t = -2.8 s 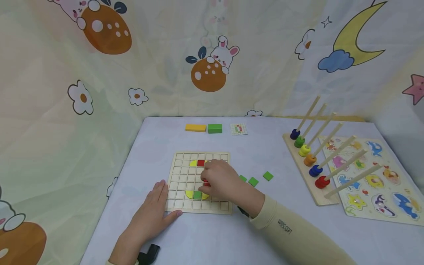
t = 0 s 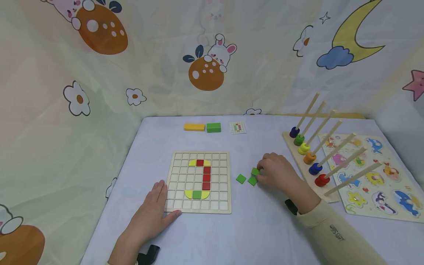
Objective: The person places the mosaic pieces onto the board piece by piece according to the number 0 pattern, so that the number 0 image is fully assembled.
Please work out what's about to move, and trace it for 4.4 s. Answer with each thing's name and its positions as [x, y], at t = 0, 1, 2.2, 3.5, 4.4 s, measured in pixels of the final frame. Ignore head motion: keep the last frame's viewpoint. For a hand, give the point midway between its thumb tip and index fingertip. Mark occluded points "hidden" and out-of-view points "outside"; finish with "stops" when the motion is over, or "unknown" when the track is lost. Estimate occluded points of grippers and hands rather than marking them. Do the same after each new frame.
green square mosaic tile: [256, 172] [211, 171] [192, 170] stops
right hand: [261, 175] [215, 173] [197, 173] [196, 172] [222, 160]

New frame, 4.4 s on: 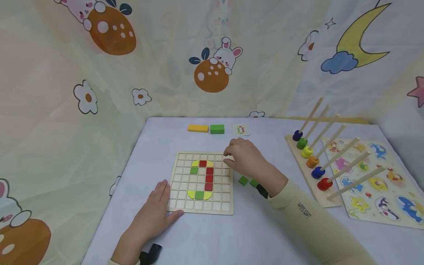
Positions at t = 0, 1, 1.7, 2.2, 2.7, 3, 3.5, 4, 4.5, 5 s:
green square mosaic tile: [254, 183] [254, 183] [255, 182] [256, 180] [255, 179] [249, 176] [229, 171] [205, 174] [195, 177] [193, 177]
right hand: [225, 161] [258, 178] [260, 187] [262, 183] [261, 182] [255, 178] [234, 173] [210, 178] [201, 180] [199, 181]

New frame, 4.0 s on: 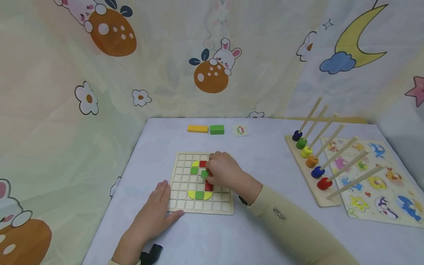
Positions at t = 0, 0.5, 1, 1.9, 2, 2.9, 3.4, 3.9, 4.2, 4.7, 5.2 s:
green square mosaic tile: [205, 174] [195, 177] stops
right hand: [210, 178] [201, 180] [199, 181] [197, 180] [198, 178] [229, 162] [242, 169] [247, 182] [249, 184] [251, 182] [248, 178]

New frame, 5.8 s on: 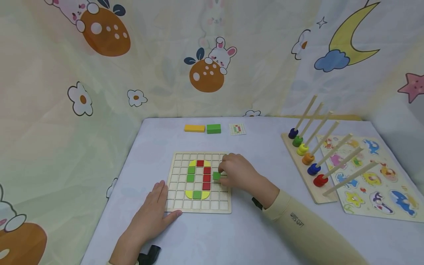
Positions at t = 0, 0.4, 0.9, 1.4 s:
green square mosaic tile: [217, 176] [201, 179] [190, 184] hidden
right hand: [221, 179] [206, 181] [196, 187] unknown

